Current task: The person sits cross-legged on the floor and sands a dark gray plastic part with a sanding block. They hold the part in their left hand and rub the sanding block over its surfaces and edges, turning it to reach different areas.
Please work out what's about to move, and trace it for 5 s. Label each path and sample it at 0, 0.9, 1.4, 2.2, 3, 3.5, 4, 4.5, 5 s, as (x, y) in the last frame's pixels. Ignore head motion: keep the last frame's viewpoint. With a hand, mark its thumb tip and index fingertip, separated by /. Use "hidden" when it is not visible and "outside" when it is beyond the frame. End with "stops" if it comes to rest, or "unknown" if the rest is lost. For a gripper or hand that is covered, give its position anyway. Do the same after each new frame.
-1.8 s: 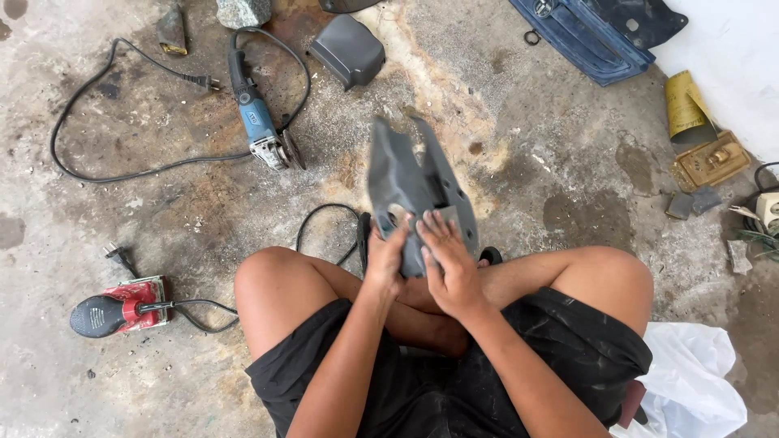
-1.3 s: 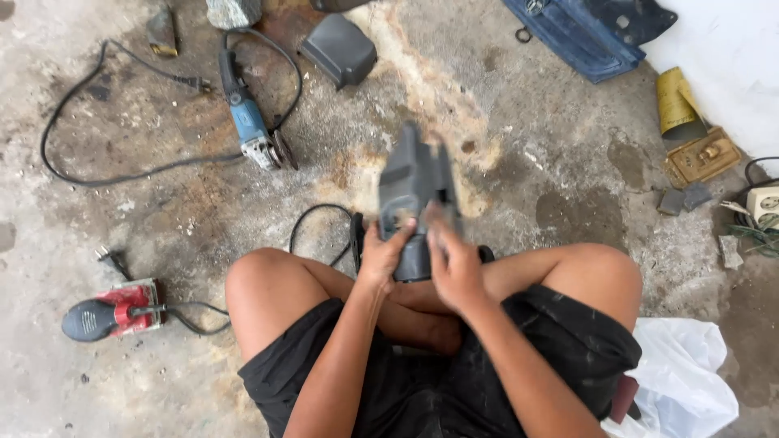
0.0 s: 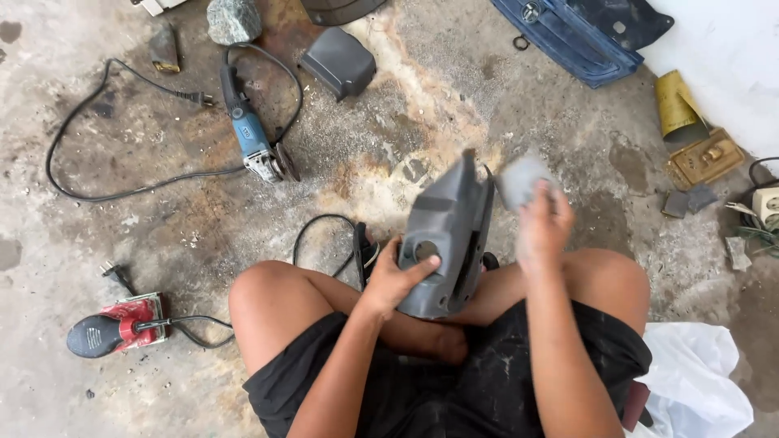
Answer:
dark gray plastic cover with holes: (447, 237) (472, 241) (439, 257) (412, 245) (418, 264) (423, 282) (422, 283) (415, 291) (437, 309)
gray sanding block: (525, 181) (536, 211) (488, 207) (433, 235) (429, 235) (445, 229) (435, 223) (442, 248) (456, 250)
left hand: (439, 263)/(419, 244) (454, 269)/(433, 231) (424, 252)/(423, 241) (376, 214)/(388, 222) (398, 219)/(406, 234) (405, 233)/(406, 242) (412, 229)/(409, 236) (408, 239)/(388, 241) (423, 250)/(424, 258)
right hand: (542, 183)/(541, 182) (536, 210)/(531, 201) (496, 202)/(488, 196) (429, 240)/(423, 228) (400, 283)/(416, 226) (410, 266)/(429, 212) (414, 248)/(432, 217) (443, 249)/(436, 232) (455, 255)/(452, 228)

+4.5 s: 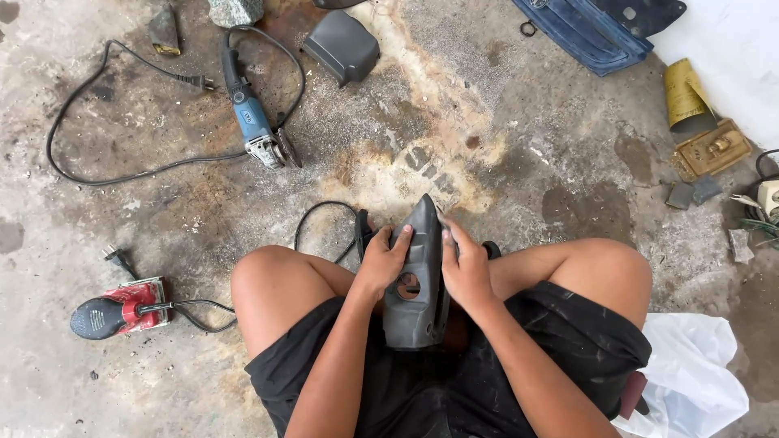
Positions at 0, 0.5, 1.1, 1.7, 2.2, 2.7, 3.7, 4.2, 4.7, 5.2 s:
dark gray plastic cover with holes: (417, 277) (440, 296) (445, 306) (443, 298) (443, 306) (442, 308) (431, 303) (425, 295) (424, 296) (420, 292)
gray sanding block: (446, 235) (460, 236) (453, 234) (463, 234) (466, 242) (471, 242) (460, 271) (449, 265) (447, 243) (425, 293)
left hand: (411, 225)/(391, 227) (426, 237)/(428, 245) (424, 247)/(421, 248) (436, 242)/(424, 242) (453, 258)/(435, 249) (456, 261)/(443, 251) (436, 253)/(439, 251) (427, 241)/(424, 243) (419, 244)/(419, 260) (405, 246)/(411, 258)
right hand: (447, 236)/(440, 218) (458, 242)/(455, 214) (435, 248)/(446, 218) (452, 235)/(462, 209) (458, 247)/(463, 223) (459, 251)/(468, 220) (453, 288)/(455, 257) (440, 275)/(440, 247) (435, 255)/(441, 230) (409, 322)/(411, 287)

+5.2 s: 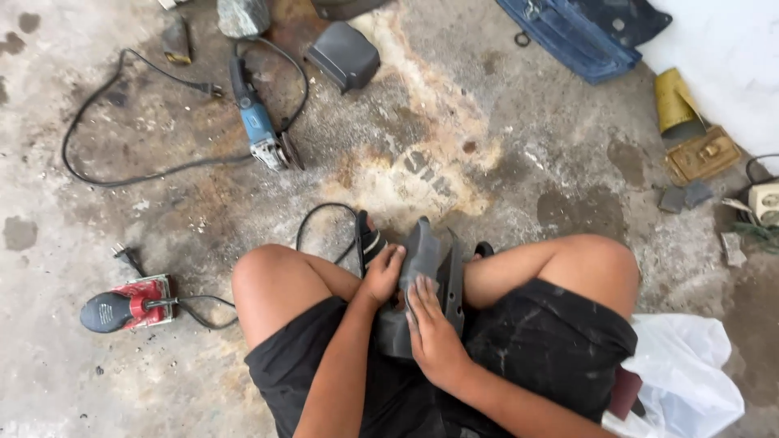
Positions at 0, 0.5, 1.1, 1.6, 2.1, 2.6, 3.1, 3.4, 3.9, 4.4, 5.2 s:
gray sanding block: (422, 290) (430, 238) (500, 190) (492, 204) (493, 210) (447, 254) (447, 249) (438, 227) (446, 238) (443, 225) (448, 243)
left hand: (403, 246)/(409, 258) (404, 247)/(410, 250) (412, 246)/(413, 246) (408, 243)/(411, 244) (412, 248)/(417, 246) (419, 247)/(422, 238) (416, 243)/(418, 231) (425, 252)/(425, 238) (423, 248)/(422, 236) (430, 251)/(436, 242) (425, 247)/(428, 240)
right hand: (406, 317)/(409, 284) (422, 249)/(424, 228) (524, 178)/(524, 186) (512, 192)/(502, 197) (496, 205)/(491, 202) (425, 274)/(437, 239) (420, 271)/(435, 233) (424, 235)/(430, 209) (420, 261)/(438, 222) (422, 242)/(437, 212) (431, 267)/(443, 234)

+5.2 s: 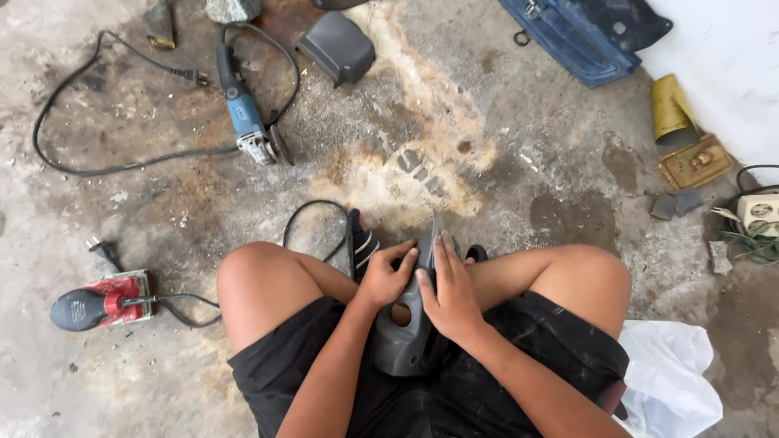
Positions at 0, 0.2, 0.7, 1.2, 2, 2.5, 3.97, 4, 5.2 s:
dark gray plastic cover with holes: (409, 308) (407, 304) (416, 313) (410, 309) (418, 313) (416, 313) (410, 298) (410, 297) (440, 325)
gray sanding block: (438, 247) (432, 261) (434, 227) (429, 243) (438, 242) (434, 226) (439, 289) (442, 285) (468, 268)
left hand: (415, 250)/(418, 242) (407, 248)/(409, 239) (418, 253)/(424, 245) (410, 249)/(413, 242) (424, 254)/(424, 243) (421, 251)/(426, 243) (404, 236)/(412, 240) (404, 235)/(412, 241) (465, 318)/(450, 296)
right hand: (420, 272)/(434, 237) (407, 301)/(419, 272) (416, 246)/(425, 217) (410, 267)/(422, 231) (414, 263)/(429, 227) (427, 236)/(428, 212) (420, 305)/(426, 272) (423, 304)/(430, 269) (449, 272)/(473, 270)

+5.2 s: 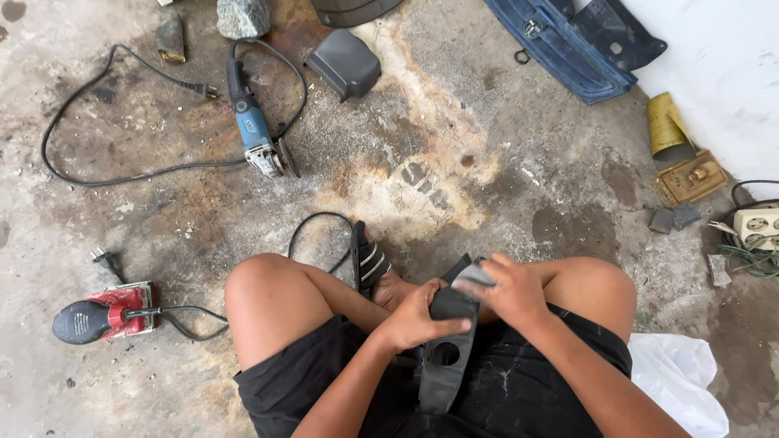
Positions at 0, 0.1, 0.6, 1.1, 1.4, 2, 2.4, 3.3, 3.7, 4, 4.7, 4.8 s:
gray sanding block: (475, 280) (472, 286) (469, 281) (468, 279) (455, 298) (461, 291) (452, 300) (460, 286) (452, 288) (450, 285) (455, 272) (439, 293)
left hand: (473, 330)/(457, 307) (460, 336)/(448, 307) (469, 340)/(464, 323) (464, 337)/(465, 324) (458, 338)/(461, 329) (462, 339)/(466, 328) (458, 337)/(461, 330) (459, 335)/(463, 324) stops
right hand: (455, 284)/(479, 281) (454, 291)/(479, 286) (451, 284)/(479, 281) (447, 282)/(474, 275) (438, 302)/(465, 295) (444, 295)/(471, 282) (430, 307)/(459, 296) (440, 288)/(468, 280) (430, 295)/(460, 283) (428, 291)/(457, 282) (427, 280)/(459, 266) (419, 305)/(448, 289)

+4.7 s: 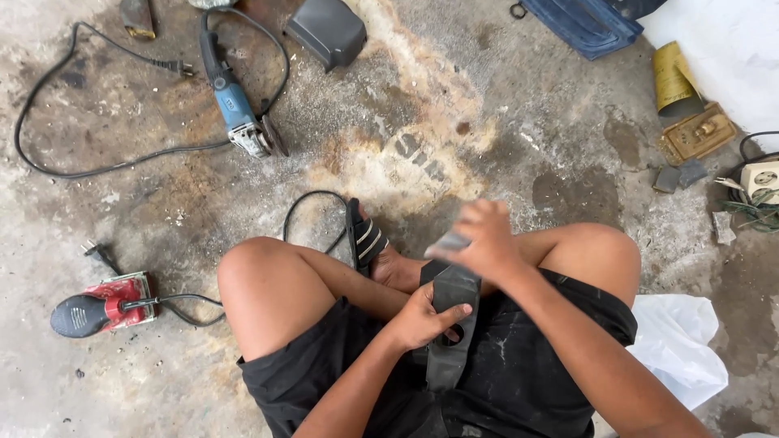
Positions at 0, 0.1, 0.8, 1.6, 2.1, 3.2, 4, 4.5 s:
dark gray plastic cover with holes: (453, 313) (450, 316) (454, 310) (457, 307) (454, 308) (455, 307) (451, 300) (431, 304)
gray sanding block: (452, 245) (437, 268) (455, 228) (463, 227) (442, 244) (468, 232) (483, 229) (453, 260)
left hand: (460, 307)/(463, 295) (462, 308)/(466, 295) (464, 305)/(466, 299) (470, 305)/(472, 297) (460, 305)/(462, 297) (466, 305)/(468, 294) (463, 308)/(464, 294) (455, 292)/(441, 278)
right hand: (423, 254)/(455, 238) (417, 280)/(445, 262) (429, 238)/(461, 231) (447, 216)/(472, 228) (422, 240)/(451, 245) (448, 226)/(471, 226) (469, 218)/(490, 219) (437, 254)/(455, 247)

